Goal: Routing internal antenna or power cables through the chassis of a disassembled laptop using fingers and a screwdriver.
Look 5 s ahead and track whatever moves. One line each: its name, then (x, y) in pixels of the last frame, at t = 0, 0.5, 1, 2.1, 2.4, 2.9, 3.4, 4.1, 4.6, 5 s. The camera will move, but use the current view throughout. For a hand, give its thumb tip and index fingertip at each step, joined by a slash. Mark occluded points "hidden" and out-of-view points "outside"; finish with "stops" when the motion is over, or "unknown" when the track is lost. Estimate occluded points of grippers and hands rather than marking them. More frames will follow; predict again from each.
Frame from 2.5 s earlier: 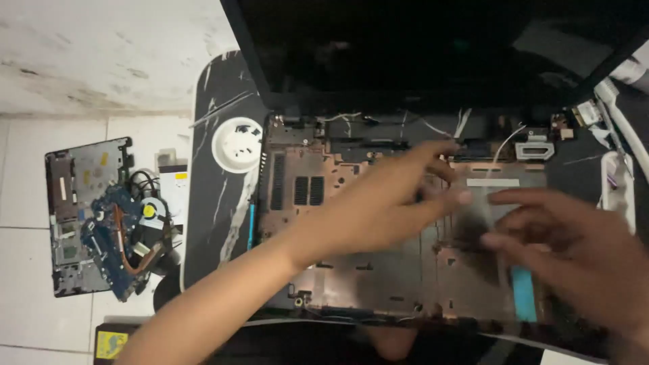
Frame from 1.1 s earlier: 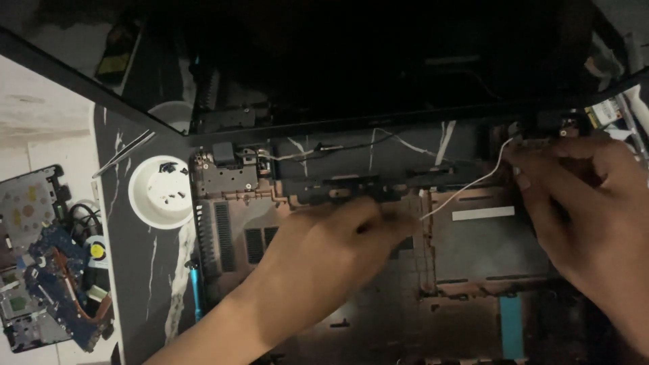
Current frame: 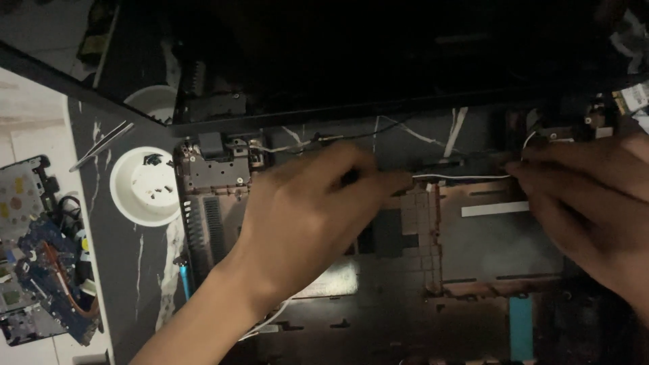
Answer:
thin white antenna cable: (418, 176) (415, 166) (414, 160) (431, 188) (438, 209) (516, 181) (511, 177) (525, 135) hidden hidden
left hand: (369, 164)/(401, 180) (384, 163)/(396, 158) (379, 172)/(366, 177) (413, 195)/(414, 180) (422, 220)/(430, 199) (515, 138)/(533, 129) (511, 138)/(511, 138) (514, 136)/(507, 147) (516, 140)/(511, 144) (515, 149)/(511, 145)
right hand: (534, 194)/(516, 164) (539, 199)/(524, 159) (582, 197)/(559, 151) (564, 204)/(525, 163) (551, 202)/(528, 170) (549, 191)/(537, 171) (546, 219)/(519, 181) (538, 211)/(517, 181) (545, 236)/(523, 185) (534, 236)/(520, 192)

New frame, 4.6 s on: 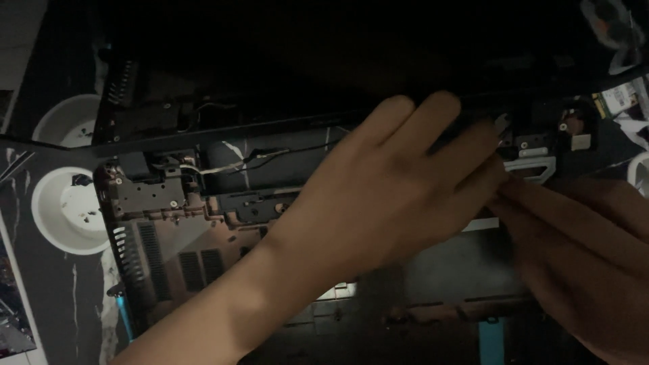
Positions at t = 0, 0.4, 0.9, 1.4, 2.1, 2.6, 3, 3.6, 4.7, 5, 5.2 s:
thin white antenna cable: hidden hidden hidden hidden (502, 156) (482, 197) (491, 191) (301, 239) (460, 194) (432, 198) (434, 195)
left hand: (479, 161)/(474, 165) (479, 171)/(474, 167) (481, 172)/(468, 168) (474, 160)/(443, 186) (457, 184)/(486, 184) (474, 177)/(444, 212) (470, 181)/(461, 202) (473, 204)/(476, 194) (427, 223)/(437, 215) (387, 208)/(402, 210) (384, 206)/(401, 215)
right hand: (517, 260)/(494, 204) (507, 258)/(492, 210) (512, 233)/(493, 193) (499, 248)/(489, 199) (532, 246)/(492, 208) (542, 237)/(497, 193) (546, 221)/(509, 178) (508, 233)/(498, 193) (528, 228)/(508, 190) (516, 202)/(502, 188) (512, 232)/(498, 192)

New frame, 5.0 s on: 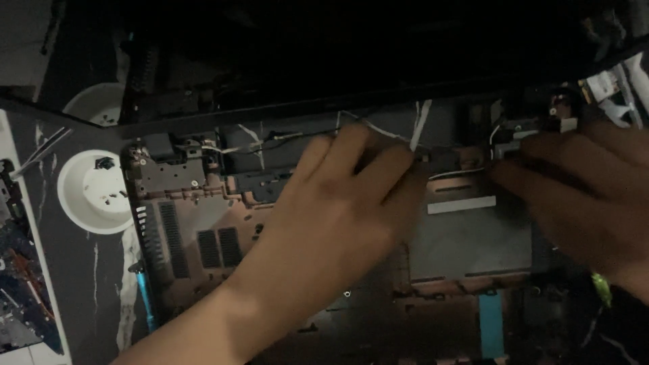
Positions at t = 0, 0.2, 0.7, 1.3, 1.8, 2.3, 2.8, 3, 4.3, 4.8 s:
thin white antenna cable: (434, 177) (436, 175) (423, 175) (397, 174) (394, 179) (389, 180) (391, 184) (370, 193) (362, 190) (419, 177)
green precision screwdriver: (601, 289) (601, 289) hidden hidden hidden hidden hidden hidden hidden (604, 274)
left hand: (393, 184)/(408, 183) (391, 181)/(407, 188) (385, 196)/(407, 193) (338, 193)/(370, 191) (340, 191)/(364, 192) (326, 185)/(339, 199) (348, 198)/(353, 206) (296, 227)/(325, 229) (272, 206)/(282, 220) (385, 204)/(403, 184)
right hand: (511, 183)/(498, 170) (508, 212)/(495, 175) (469, 203)/(450, 177) (485, 189)/(444, 168) (476, 195)/(434, 171) (446, 190)/(430, 176) (460, 188)/(435, 187) (490, 209)/(459, 170) (482, 201)/(467, 173) (612, 237)/(621, 222)

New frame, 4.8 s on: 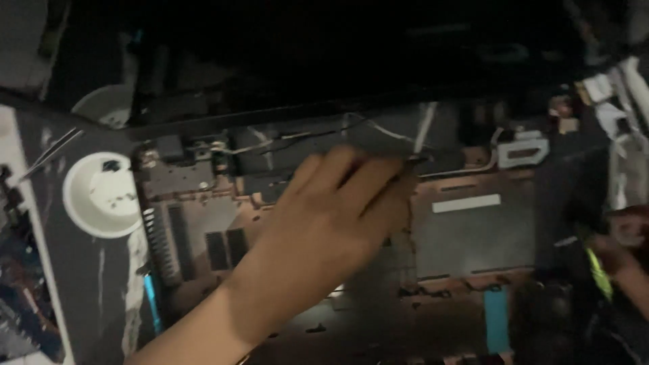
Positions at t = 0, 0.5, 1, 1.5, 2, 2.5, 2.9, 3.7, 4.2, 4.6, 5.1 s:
green precision screwdriver: (599, 272) (637, 249) (539, 165) (538, 172) (567, 175) (587, 178) (586, 178) (583, 174) (580, 170) (570, 182) (555, 186)
right hand: (607, 236)/(614, 221) (594, 212)/(573, 201) (534, 148)/(509, 162) (532, 192)/(507, 170) (577, 199)/(544, 160) (584, 207)/(563, 164) (595, 220)/(552, 179) (585, 223)/(559, 163) (586, 192)/(557, 156) (580, 181)/(548, 156) (555, 180)/(517, 167)

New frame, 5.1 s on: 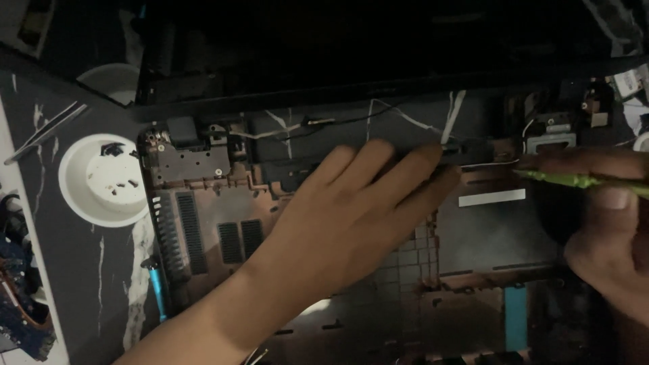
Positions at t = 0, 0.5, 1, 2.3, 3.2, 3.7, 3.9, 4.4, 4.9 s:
thin white antenna cable: (467, 166) (462, 169) (476, 175) (363, 193) (371, 191) (389, 195) (380, 198) (373, 197) (374, 198)
green precision screwdriver: (586, 181) (574, 186) (576, 171) (513, 174) (506, 182) (509, 177) (504, 185) (499, 186) (494, 188)
left hand: (411, 192)/(453, 174) (411, 192)/(448, 181) (396, 200)/(451, 178) (269, 207)/(278, 228) (330, 203)/(352, 191) (358, 196)/(380, 195) (340, 190)/(352, 207) (336, 200)/(354, 208) (338, 193)/(332, 226)
right hand: (591, 175)/(543, 161) (575, 183)/(533, 162) (595, 162)/(549, 153) (535, 134)/(515, 157) (474, 188)/(481, 169) (475, 179)/(481, 164) (471, 189)/(470, 168) (463, 187)/(460, 177) (458, 189)/(455, 171)

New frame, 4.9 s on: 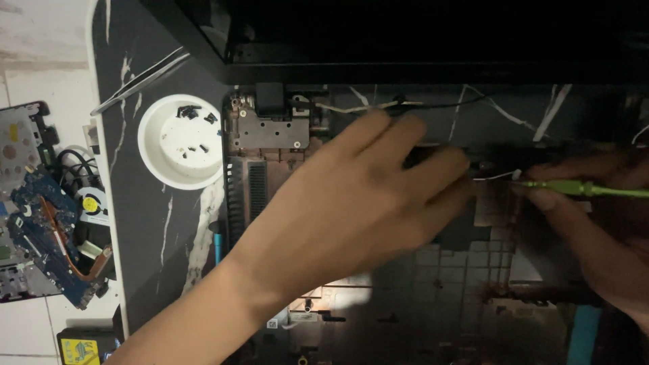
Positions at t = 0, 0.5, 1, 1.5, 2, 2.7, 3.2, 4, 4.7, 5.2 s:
thin white antenna cable: (480, 179) (484, 176) (490, 178) (495, 178) (499, 179) (491, 177) (485, 179) (448, 184) (435, 184) (420, 183)
green precision screwdriver: (586, 189) (581, 191) (588, 186) (598, 182) (612, 185) (583, 191) (579, 191) (570, 190) (555, 206) (521, 207)
left hand: (436, 170)/(423, 205) (442, 176)/(441, 201) (432, 183)/(459, 197) (438, 178)/(463, 196) (442, 180)/(474, 201) (437, 182)/(461, 190) (435, 183)/(461, 188) (390, 184)/(403, 194) (391, 197)/(380, 213) (384, 193)/(375, 228)
right hand: (540, 186)/(539, 167) (535, 188)/(534, 174) (545, 183)/(544, 174) (554, 178)/(556, 168) (567, 182)/(573, 166) (537, 189)/(551, 175) (533, 191)/(576, 176) (522, 185)/(525, 172) (507, 195)/(503, 191) (471, 207)/(476, 207)

